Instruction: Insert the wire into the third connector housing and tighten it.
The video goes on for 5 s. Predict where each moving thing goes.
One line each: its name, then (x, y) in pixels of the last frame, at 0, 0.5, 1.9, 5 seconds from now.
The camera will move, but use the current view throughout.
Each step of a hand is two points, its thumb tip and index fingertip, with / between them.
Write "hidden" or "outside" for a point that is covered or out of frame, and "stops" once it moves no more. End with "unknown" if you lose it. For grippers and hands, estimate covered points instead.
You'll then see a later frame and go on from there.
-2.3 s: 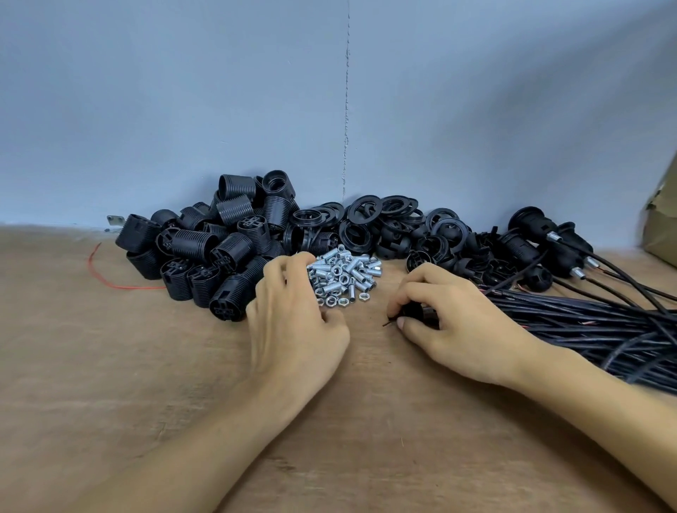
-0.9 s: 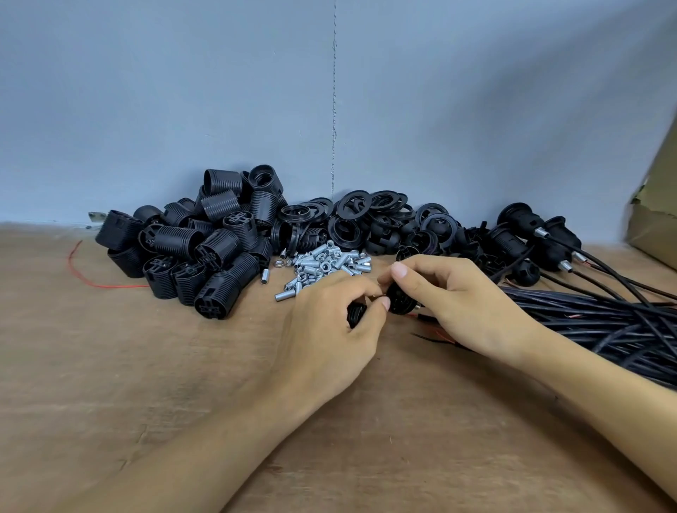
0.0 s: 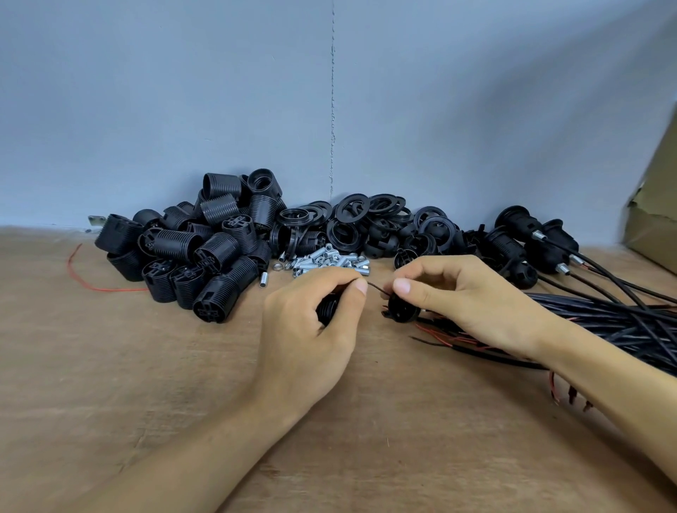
black threaded socket housing: (329, 308) (318, 301) (316, 296) (352, 317)
black socket cap with metal tube: (402, 307) (405, 304) (425, 274) (378, 296)
short black cable with one lead: (439, 320) (446, 311) (367, 270) (81, 308)
left hand: (353, 278)/(366, 290) (349, 272)/(355, 302) (344, 266)/(352, 255) (380, 313)/(364, 318)
right hand: (398, 281)/(385, 295) (408, 270)/(385, 279) (402, 277)/(401, 273) (346, 224)/(332, 229)

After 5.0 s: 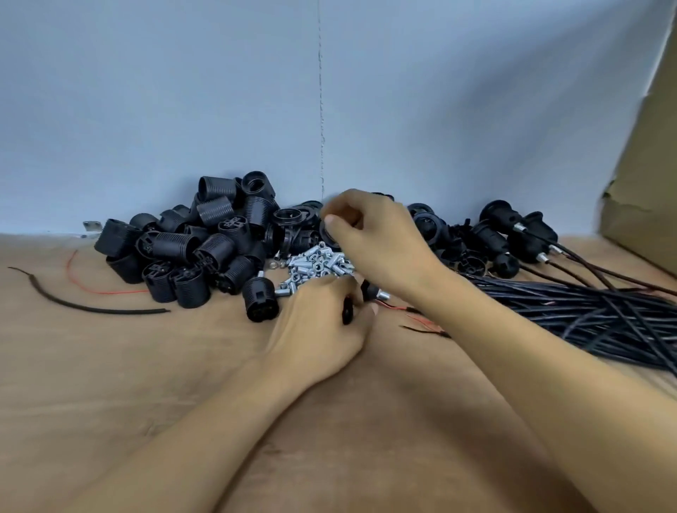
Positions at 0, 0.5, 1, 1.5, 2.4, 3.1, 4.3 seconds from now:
black threaded socket housing: (347, 310) (348, 312) (352, 314) (355, 315) (343, 294) (351, 307) (370, 326)
black socket cap with metal tube: (370, 291) (370, 291) (370, 291) (370, 289) (369, 287) (371, 291) (403, 312)
black cable with red and black leads: hidden hidden (467, 321) (416, 308) (422, 276) (421, 263) (459, 182)
left hand: (373, 304)/(358, 310) (367, 314)/(358, 306) (376, 311)/(364, 314) (372, 273)/(377, 299) (367, 304)/(362, 286) (371, 304)/(367, 303) (396, 322)/(405, 273)
right hand: (338, 222)/(325, 226) (428, 336)/(427, 328) (417, 308)/(423, 307) (348, 256)/(349, 262) (388, 237)/(372, 239) (407, 213)/(403, 240) (453, 168)/(437, 162)

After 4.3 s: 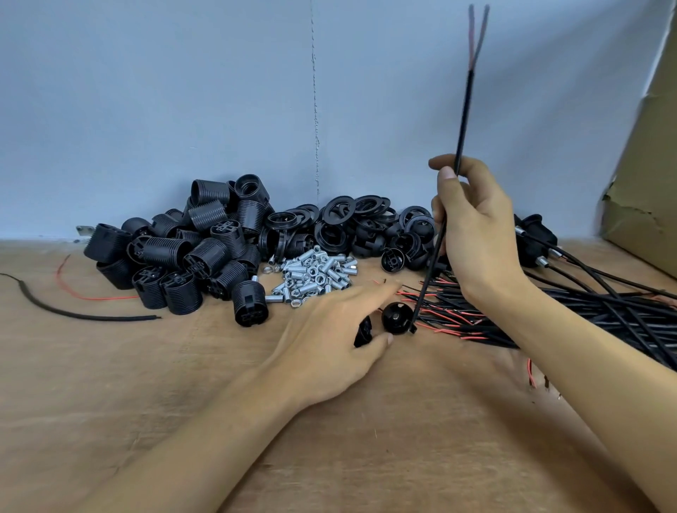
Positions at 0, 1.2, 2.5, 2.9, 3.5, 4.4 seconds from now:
black threaded socket housing: (363, 332) (352, 318) (346, 309) (352, 338) (335, 313) (333, 317)
black socket cap with metal tube: (397, 317) (379, 300) (394, 306) (402, 311) (370, 266) (347, 266)
black cable with red and black leads: (453, 185) (463, 159) (432, 167) (406, 240) (362, 219) (404, 269)
left hand: (389, 328)/(399, 278) (390, 308)/(380, 279) (396, 306)/(394, 298) (395, 300)/(401, 311) (361, 265)/(364, 264) (358, 271)/(354, 268)
right hand: (446, 170)/(430, 165) (450, 157)/(435, 159) (420, 160)/(407, 174) (391, 199)/(380, 218) (354, 220)/(334, 235) (407, 243)/(419, 252)

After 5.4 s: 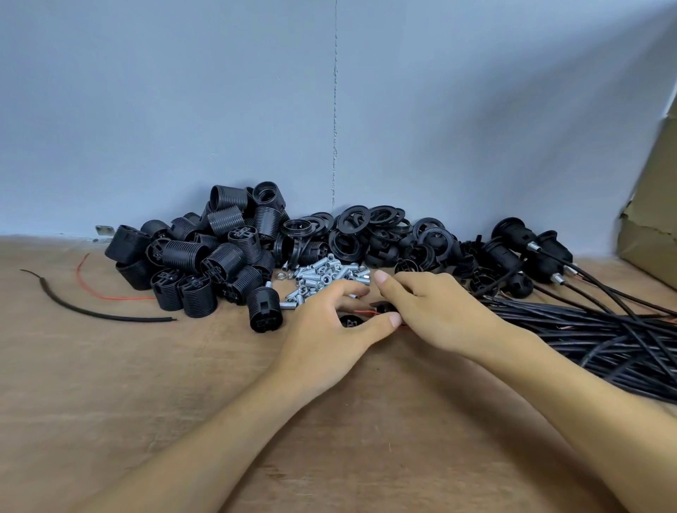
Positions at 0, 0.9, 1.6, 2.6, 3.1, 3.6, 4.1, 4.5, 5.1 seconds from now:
black threaded socket housing: (351, 322) (350, 325) (346, 320) (344, 318) (346, 319) (340, 307) (347, 313) (343, 307) (341, 307)
black socket cap with metal tube: (385, 309) (394, 309) (392, 309) (395, 312) (401, 293) (390, 317) (407, 301) (407, 307) (408, 301)
black cable with red and black leads: (489, 291) (373, 323) (371, 316) (373, 321) (478, 286) (479, 296) stops
left hand: (401, 318)/(377, 285) (373, 330)/(371, 319) (367, 313)/(365, 317) (370, 316)/(370, 322) (367, 332)/(361, 300) (372, 308)/(373, 290) (372, 337)/(371, 294) (370, 330)/(361, 289) (366, 326)/(357, 292)
right hand: (374, 272)/(367, 308) (383, 322)/(370, 320) (375, 318)/(364, 314) (377, 321)/(370, 320) (383, 293)/(381, 298) (372, 301)/(370, 307) (374, 297)/(375, 301) (374, 294)/(373, 305) (372, 299)/(372, 307)

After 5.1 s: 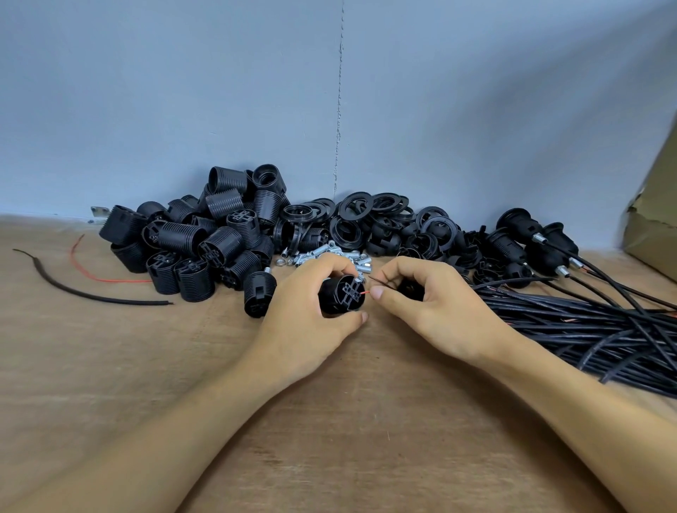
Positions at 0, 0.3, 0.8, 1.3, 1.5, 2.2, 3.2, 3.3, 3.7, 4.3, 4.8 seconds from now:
black threaded socket housing: (342, 294) (341, 294) (343, 295) (340, 296) (343, 299) (344, 299) (347, 301) (348, 302) (351, 306) (339, 294) (339, 294)
black socket cap with metal tube: (410, 289) (411, 288) (411, 289) (402, 296) (402, 298) (406, 298) (407, 303) (406, 304) (404, 308) (397, 308) (398, 314)
left hand: (366, 314)/(358, 279) (367, 313)/(358, 279) (369, 313)/(360, 277) (365, 305)/(359, 278) (371, 311)/(365, 280) (373, 314)/(368, 286) (372, 319)/(366, 299) (372, 319)/(364, 299) (376, 323)/(368, 305) (369, 310)/(359, 277) (367, 313)/(361, 274)
right hand: (373, 287)/(373, 295) (375, 287)/(373, 296) (373, 287)/(372, 295) (368, 291)/(369, 292) (368, 292)/(369, 297) (370, 294)/(370, 304) (372, 295)/(376, 312) (371, 297)/(376, 314) (373, 303)/(375, 318) (366, 291)/(366, 294) (374, 280)/(366, 279)

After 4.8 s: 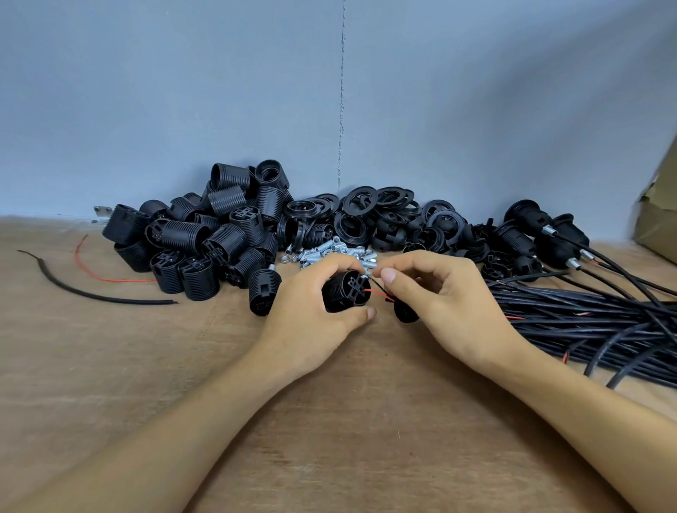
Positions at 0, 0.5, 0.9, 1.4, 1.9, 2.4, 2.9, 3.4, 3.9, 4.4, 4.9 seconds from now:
black socket cap with metal tube: (406, 310) (417, 294) (416, 295) (416, 299) (421, 290) (418, 297) (416, 301) (417, 299) (419, 297) (419, 301) (414, 304)
left hand: (374, 310)/(368, 270) (369, 305)/(369, 277) (369, 305)/(370, 282) (361, 306)/(372, 273) (376, 309)/(375, 267) (376, 311)/(383, 270) (374, 313)/(383, 283) (379, 313)/(377, 272) (379, 314)/(374, 275) (374, 314)/(381, 284) (364, 310)/(376, 282)
right hand: (381, 276)/(372, 275) (381, 288)/(375, 294) (381, 293)/(376, 302) (375, 289)/(374, 300) (384, 278)/(376, 274) (383, 284)/(378, 283) (381, 289)/(378, 290) (379, 288)/(376, 291) (376, 287)/(373, 288) (379, 290)/(377, 296) (377, 291)/(378, 297)

